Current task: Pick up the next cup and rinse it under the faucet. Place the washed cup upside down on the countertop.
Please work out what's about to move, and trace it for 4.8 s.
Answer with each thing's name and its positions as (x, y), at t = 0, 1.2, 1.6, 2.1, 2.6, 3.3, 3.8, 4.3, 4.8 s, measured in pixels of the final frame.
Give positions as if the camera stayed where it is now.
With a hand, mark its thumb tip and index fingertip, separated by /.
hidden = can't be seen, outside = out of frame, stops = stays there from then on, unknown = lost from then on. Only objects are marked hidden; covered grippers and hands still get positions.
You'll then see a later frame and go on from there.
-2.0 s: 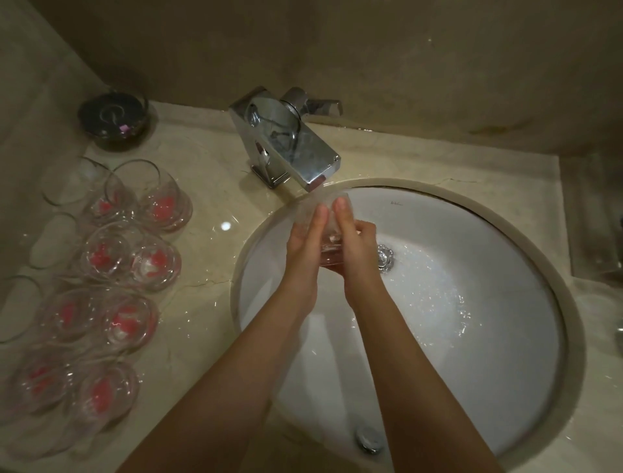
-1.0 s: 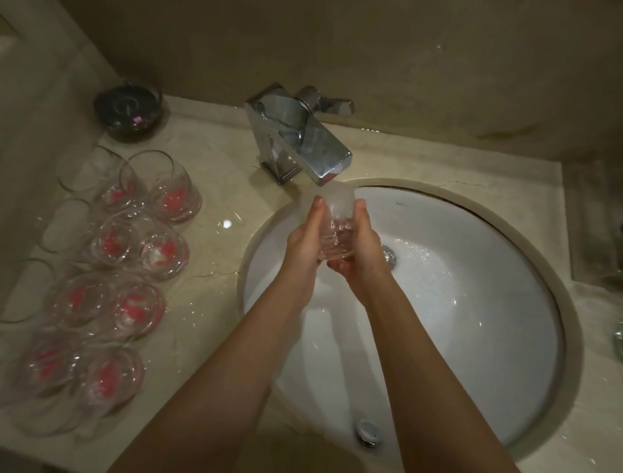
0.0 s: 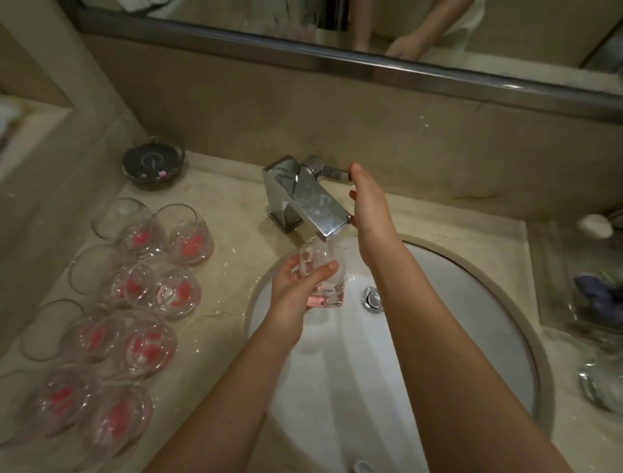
clear glass cup: (323, 275) (367, 383) (473, 426) outside outside outside outside outside outside
left hand: (337, 268)/(319, 255) (401, 358)/(379, 363) outside/(512, 420) outside outside outside outside outside outside
right hand: (353, 166)/(349, 165) (390, 354)/(384, 353) outside/(549, 435) outside outside outside outside outside outside

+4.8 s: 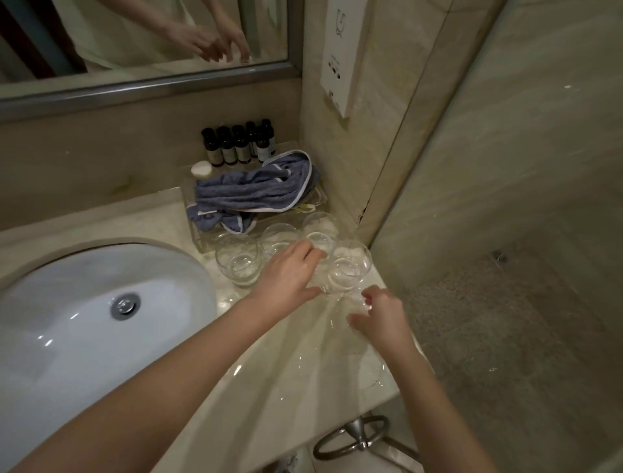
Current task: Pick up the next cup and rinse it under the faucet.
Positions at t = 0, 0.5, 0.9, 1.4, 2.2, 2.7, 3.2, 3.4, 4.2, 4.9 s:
left hand: (321, 289)/(322, 253) (85, 394)/(99, 347) outside outside outside outside outside outside outside outside
right hand: (346, 316)/(361, 292) (157, 376)/(155, 331) outside outside outside outside outside outside outside outside

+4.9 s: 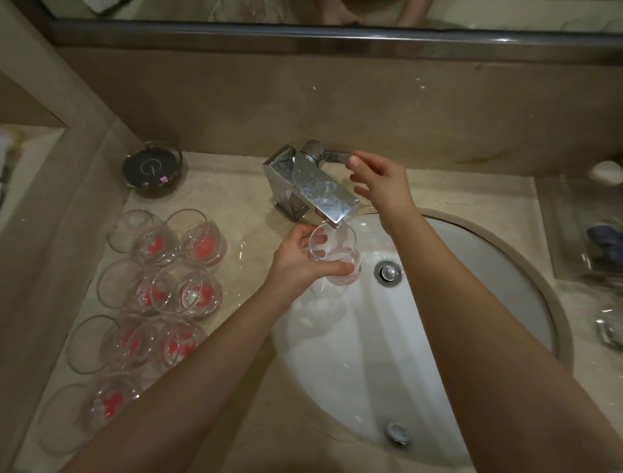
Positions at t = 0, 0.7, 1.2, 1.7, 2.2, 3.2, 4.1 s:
clear glass cup: (336, 253) (359, 243) (351, 250) (356, 244) (362, 252) (355, 249) (357, 254)
left hand: (355, 268)/(328, 232) (361, 254)/(341, 225) (356, 247)/(367, 243) (358, 264)/(372, 241) (365, 256)/(375, 250) (360, 237)/(375, 229) (359, 243)/(368, 236)
right hand: (352, 160)/(349, 155) (381, 231)/(353, 244) (370, 239)/(358, 237) (369, 238)/(359, 232) (384, 232)/(357, 249) (362, 246)/(357, 236) (369, 235)/(353, 243)

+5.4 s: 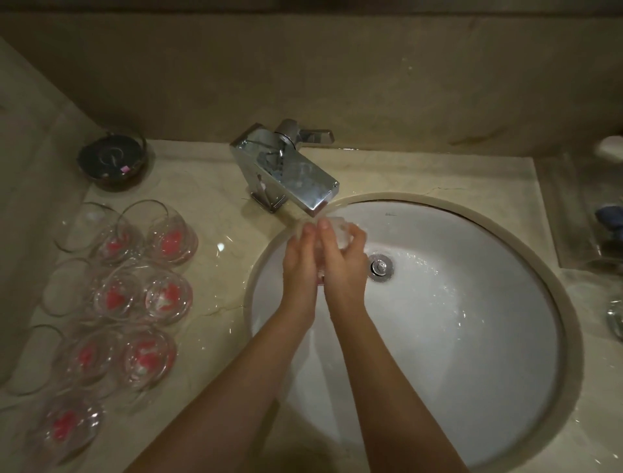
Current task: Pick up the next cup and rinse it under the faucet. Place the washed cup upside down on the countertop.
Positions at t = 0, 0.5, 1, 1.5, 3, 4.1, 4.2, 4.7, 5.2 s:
clear glass cup: (324, 246) (327, 249) (320, 246) (315, 248) (354, 335) outside outside outside outside
left hand: (309, 218)/(323, 229) (309, 221)/(326, 231) (317, 220)/(327, 236) (324, 239)/(318, 234) (360, 280)/(356, 302) outside/(565, 328) outside outside outside
right hand: (322, 219)/(333, 227) (339, 217)/(327, 235) (321, 210)/(315, 237) (355, 201)/(341, 208) (347, 271)/(351, 298) outside/(583, 322) outside outside outside

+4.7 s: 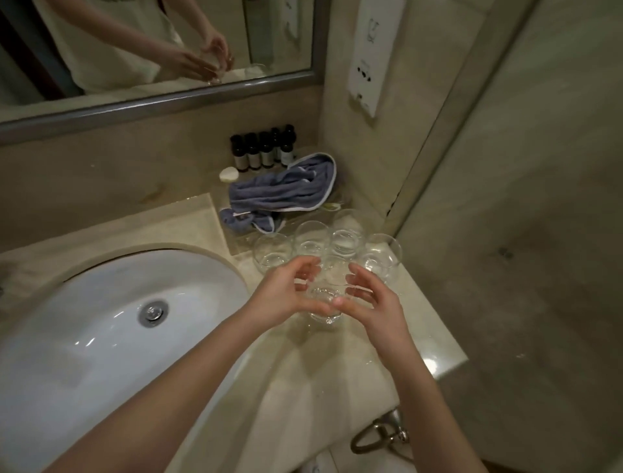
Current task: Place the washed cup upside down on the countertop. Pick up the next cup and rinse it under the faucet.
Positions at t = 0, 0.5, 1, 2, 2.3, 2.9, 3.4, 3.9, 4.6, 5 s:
clear glass cup: (328, 291) (335, 281) (332, 278) (334, 275) (336, 273) (342, 285) stops
left hand: (333, 312)/(322, 261) (345, 304)/(332, 254) (342, 300)/(322, 255) (341, 298)/(323, 257) (340, 298)/(320, 253) (53, 382)/(64, 327) outside outside outside outside
right hand: (329, 303)/(348, 265) (340, 303)/(357, 263) (337, 296)/(355, 256) (337, 293)/(354, 257) (335, 295)/(354, 257) (122, 357)/(95, 319) outside outside outside outside

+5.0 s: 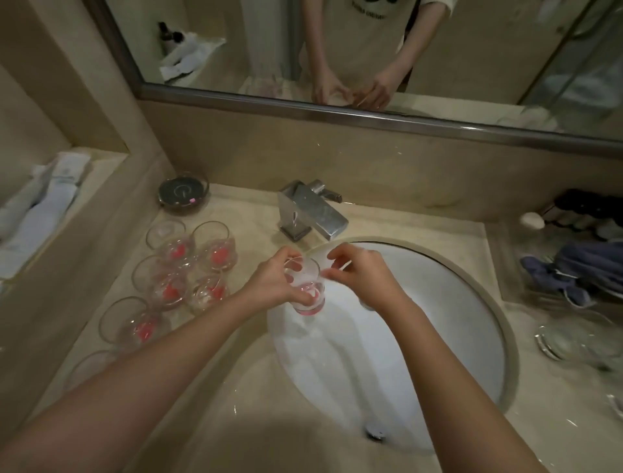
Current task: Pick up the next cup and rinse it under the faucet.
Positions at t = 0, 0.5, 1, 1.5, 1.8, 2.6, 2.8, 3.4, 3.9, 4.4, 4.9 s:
clear glass cup: (306, 285) (325, 275) (331, 279) (329, 274) (332, 272) (341, 269) (343, 271) (348, 268) (352, 272) (353, 266) (346, 266)
left hand: (321, 301)/(303, 260) (332, 273)/(317, 256) (340, 275)/(328, 257) (339, 273)/(327, 252) (343, 270)/(329, 248) (352, 258)/(356, 265) (350, 268)/(356, 264) (353, 273)/(359, 263) (356, 277)/(362, 268) (359, 263)/(358, 267) (355, 290)/(356, 289)
right hand: (320, 272)/(327, 261) (332, 191)/(331, 190) (336, 188)/(331, 187) (336, 186)/(333, 187) (362, 235)/(349, 251) (354, 260)/(345, 262) (353, 268)/(350, 263) (365, 258)/(350, 261) (368, 256)/(347, 264) (375, 251)/(342, 263) (351, 256)/(340, 269)

